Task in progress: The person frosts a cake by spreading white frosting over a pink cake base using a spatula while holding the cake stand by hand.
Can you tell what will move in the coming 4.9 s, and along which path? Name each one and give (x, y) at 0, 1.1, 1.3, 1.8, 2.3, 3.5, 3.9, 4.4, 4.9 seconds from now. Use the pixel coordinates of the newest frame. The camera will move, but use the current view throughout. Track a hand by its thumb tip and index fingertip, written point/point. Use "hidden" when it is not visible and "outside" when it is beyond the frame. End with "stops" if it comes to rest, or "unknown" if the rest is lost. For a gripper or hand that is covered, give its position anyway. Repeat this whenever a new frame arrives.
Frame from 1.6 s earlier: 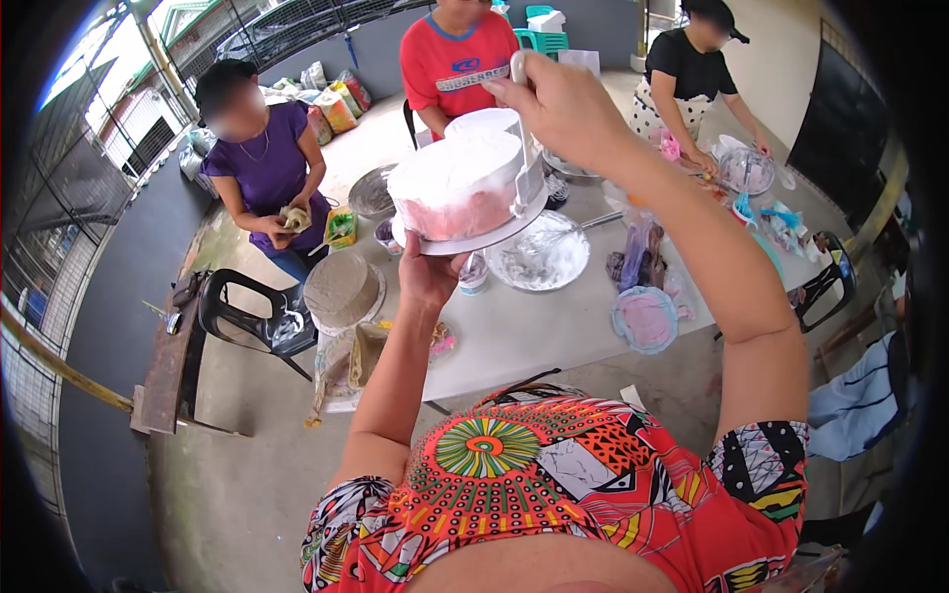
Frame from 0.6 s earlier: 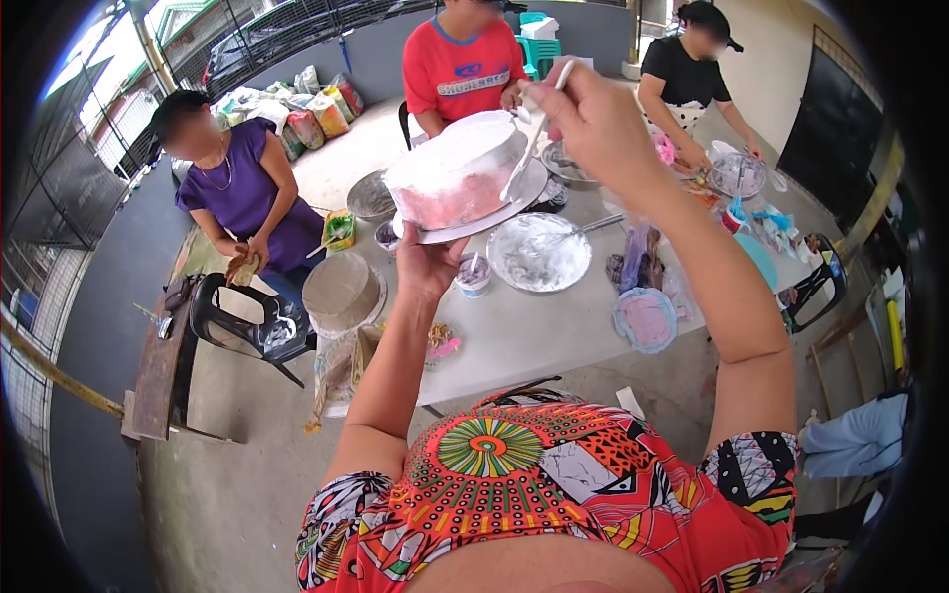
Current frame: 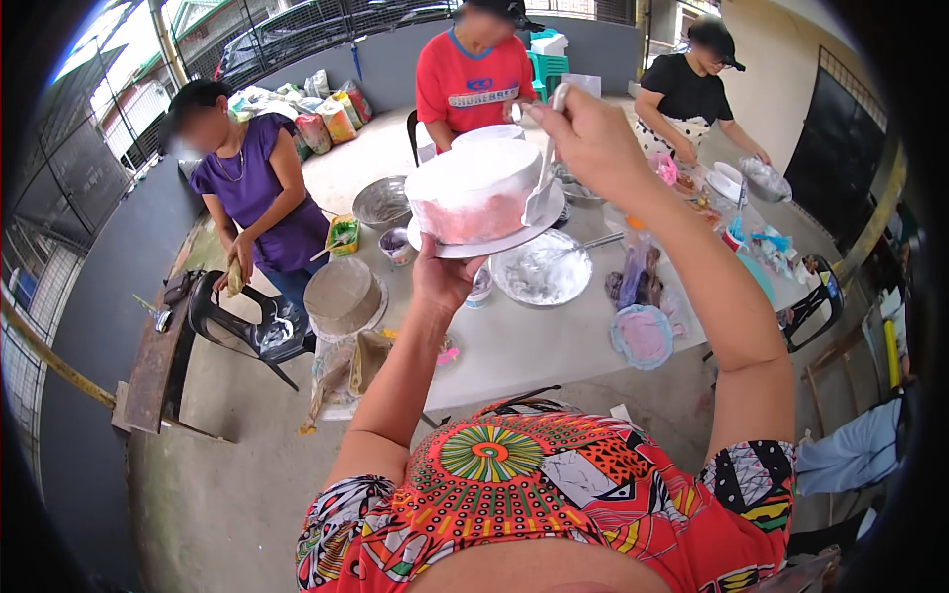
pink cake with white frosting on round board: hidden (468, 208) (472, 213) (433, 240) (433, 259) (478, 236) (476, 240) (473, 236) (483, 233)
white spatula: (546, 159) (516, 156) (507, 146) (592, 258) (566, 273) (578, 196) (573, 172) (547, 159) (548, 159)
right hand: (534, 106)/(558, 118) (498, 94)/(529, 107) (489, 75)/(521, 84) (609, 240)/(608, 243) (580, 257)/(580, 260) (597, 167)/(599, 175) (588, 123)/(593, 137) (551, 108)/(562, 126) (532, 102)/(548, 115)

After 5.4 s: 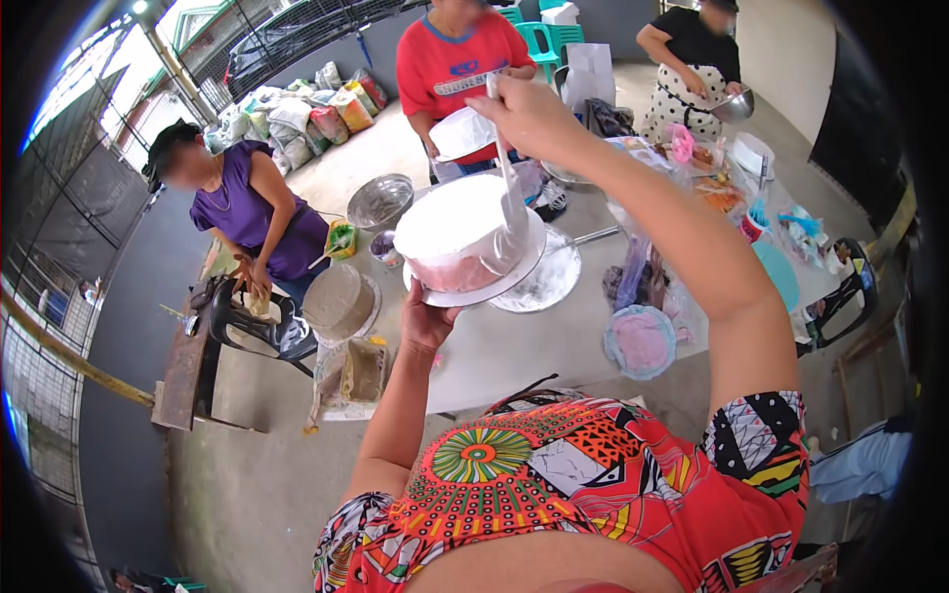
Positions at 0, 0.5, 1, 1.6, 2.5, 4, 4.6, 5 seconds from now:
pink cake with white frosting on round board: (467, 239) (457, 235) (450, 231) (448, 232) (453, 225) (427, 235) stops
white spatula: (506, 163) (503, 161) (521, 163) (514, 151) (499, 133) (450, 173) (420, 171) (412, 175)
left hand: (411, 278)/(439, 266) (406, 278)/(433, 264) (399, 275)/(426, 261) (398, 277)/(425, 263) (403, 267)/(432, 254) (381, 272)/(412, 258) (370, 272)/(400, 260) (373, 274)/(404, 263)
right hand: (471, 102)/(493, 107) (473, 109)/(496, 115) (497, 102)/(514, 108) (487, 87)/(505, 99) (480, 67)/(500, 78) (414, 101)/(447, 110) (388, 83)/(431, 97) (379, 104)/(417, 114)

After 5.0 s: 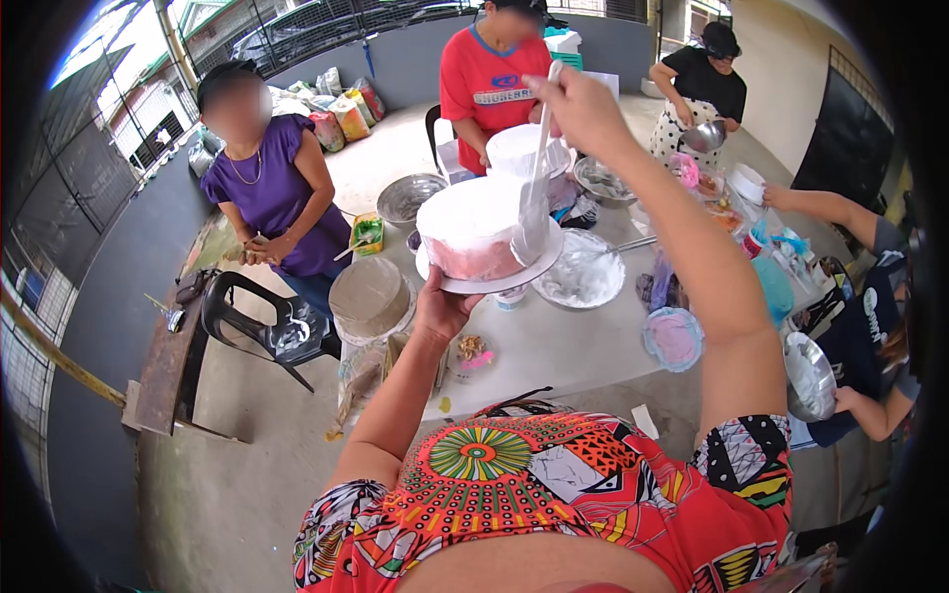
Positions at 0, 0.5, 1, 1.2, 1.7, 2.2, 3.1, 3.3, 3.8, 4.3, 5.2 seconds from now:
pink cake with white frosting on round board: (486, 233) (490, 231) (490, 226) (495, 226) (474, 188) (517, 178) (504, 218) (460, 237) (442, 248) (453, 253) (503, 213)
white spatula: (538, 157) (556, 161) (558, 185) (561, 172) (647, 221) (588, 258) (623, 249) (625, 228) (610, 265) (603, 276) (660, 174)
left hand: (432, 264)/(463, 256) (433, 262)/(465, 255) (438, 258)/(470, 249) (446, 255)/(478, 247) (413, 238)/(447, 222) (434, 208)/(466, 200) (425, 255)/(460, 238) (392, 278)/(424, 262) (380, 293)/(407, 275) (393, 290)/(421, 274) (445, 259)/(474, 227)
right hand: (528, 83)/(547, 103) (543, 106)/(564, 119) (550, 128)/(567, 142) (560, 102)/(575, 120) (705, 178)/(693, 188) (611, 188)/(603, 201) (629, 178)/(618, 191) (649, 178)/(645, 192) (617, 260)/(620, 264) (605, 263)/(610, 265) (726, 149)/(717, 154)

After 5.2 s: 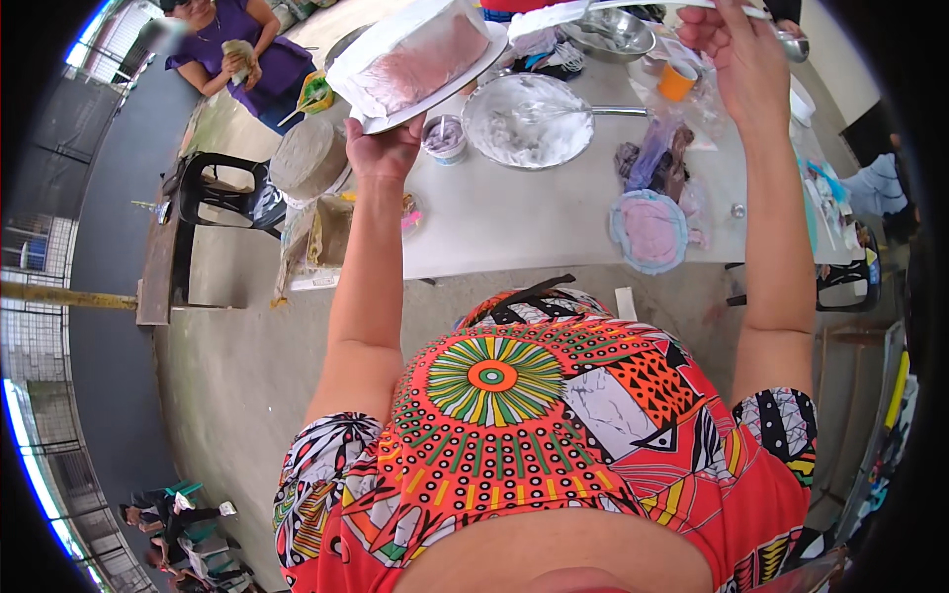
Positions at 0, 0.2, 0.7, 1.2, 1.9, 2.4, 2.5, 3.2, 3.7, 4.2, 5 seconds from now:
pink cake with white frosting on round board: (415, 62) (412, 60) (403, 49) (412, 35) (415, 41) (409, 37) (410, 37) (417, 40) (429, 41) (424, 42) (415, 43)
white spatula: (608, 6) (553, 0) (498, 2) outside outside outside outside outside outside outside outside
left hand: (346, 122)/(377, 83) (341, 123)/(373, 84) (336, 106)/(369, 74) (336, 93)/(376, 62) (334, 102)/(371, 72) (331, 97)/(367, 67) (331, 93)/(371, 64) (334, 90)/(378, 64) (337, 91)/(382, 64) unknown

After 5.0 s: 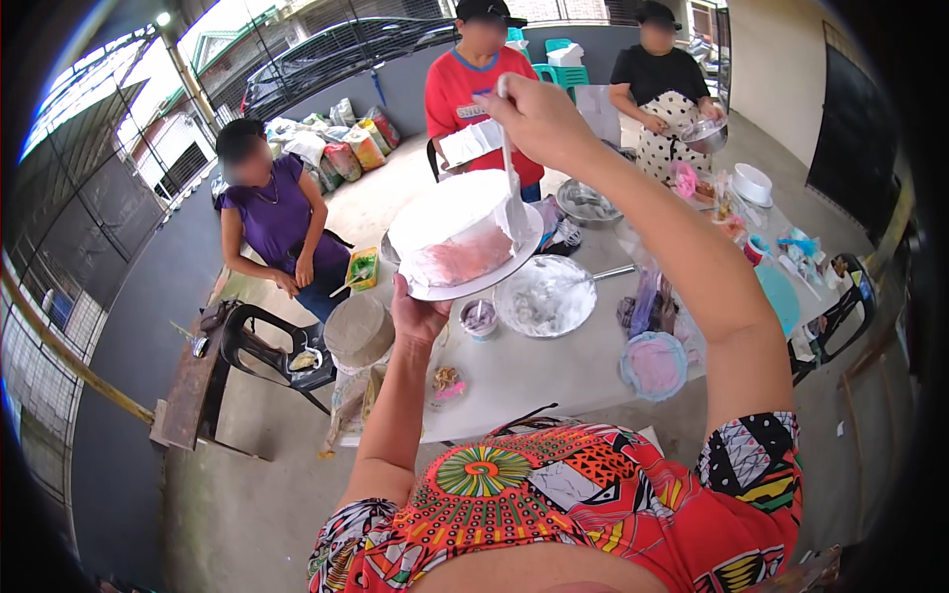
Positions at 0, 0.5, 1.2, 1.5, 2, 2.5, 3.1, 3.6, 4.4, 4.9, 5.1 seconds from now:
white spatula: (509, 163) (519, 159) (512, 155) (518, 131) (502, 133) (512, 171) (514, 164) (519, 158) (509, 169) (522, 171) (519, 167)
left hand: (396, 275)/(428, 255) (389, 275)/(421, 255) (384, 278)/(416, 261) (386, 280)/(418, 261) (397, 271)/(431, 252) (393, 270)/(428, 248) (397, 270)/(432, 249) (394, 277)/(429, 259) (386, 275)/(421, 251) (403, 256)/(439, 236) (410, 254)/(447, 235)
right hand: (479, 101)/(504, 108) (497, 96)/(521, 107) (482, 86)/(505, 97) (493, 56)/(516, 68) (472, 60)/(504, 68) (488, 111)/(512, 123) (498, 105)/(522, 118) (512, 92)/(540, 106) (519, 95)/(541, 112) (538, 114)/(554, 130) (525, 112)/(544, 128)

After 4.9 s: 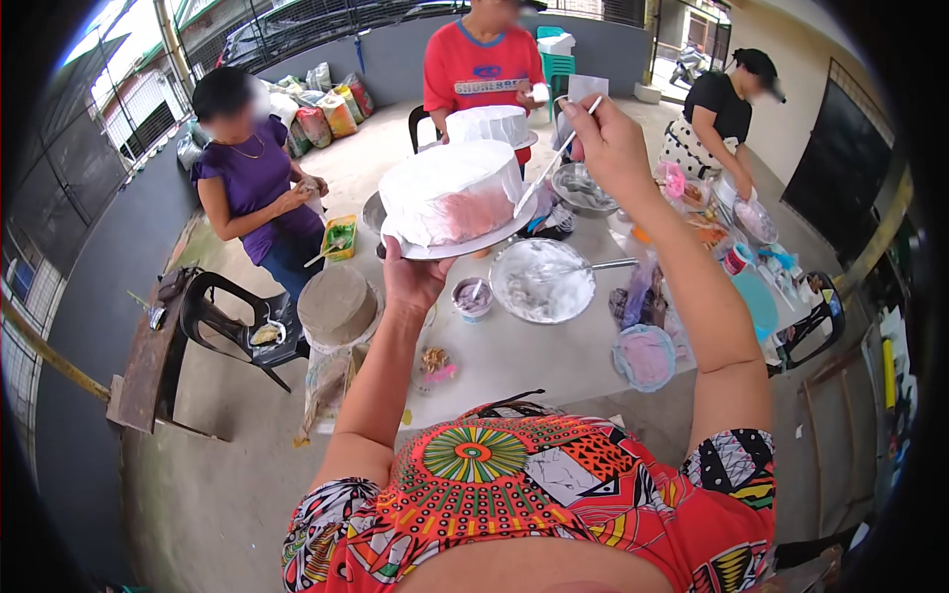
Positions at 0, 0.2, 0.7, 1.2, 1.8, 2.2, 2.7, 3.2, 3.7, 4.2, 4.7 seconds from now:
pink cake with white frosting on round board: (454, 199) (463, 199) (460, 219) (460, 230) (455, 234) (448, 228) (444, 234) (455, 232) (493, 208) (481, 256) (412, 268)
white spatula: (553, 163) (549, 158) (549, 174) (569, 159) (574, 146) (597, 243) (531, 307) (537, 306) (537, 306) (565, 304) (578, 304)
left hand: (388, 233)/(427, 214) (397, 232)/(437, 214) (395, 255)/(434, 239) (399, 268)/(433, 250) (397, 270)/(428, 251) (392, 263)/(428, 244) (389, 268)/(424, 252) (402, 266)/(438, 251) (469, 259)/(497, 243) (400, 287)/(439, 269) (352, 303)/(374, 284)
right hand: (566, 106)/(575, 123) (551, 101)/(564, 120) (545, 104)/(563, 122) (564, 90)/(582, 108) (615, 61)/(614, 82) (663, 204)/(655, 211) (576, 291)/(577, 290) (593, 323)/(588, 317) (571, 254)/(559, 242) (564, 273)/(551, 261) (595, 304)/(596, 302)

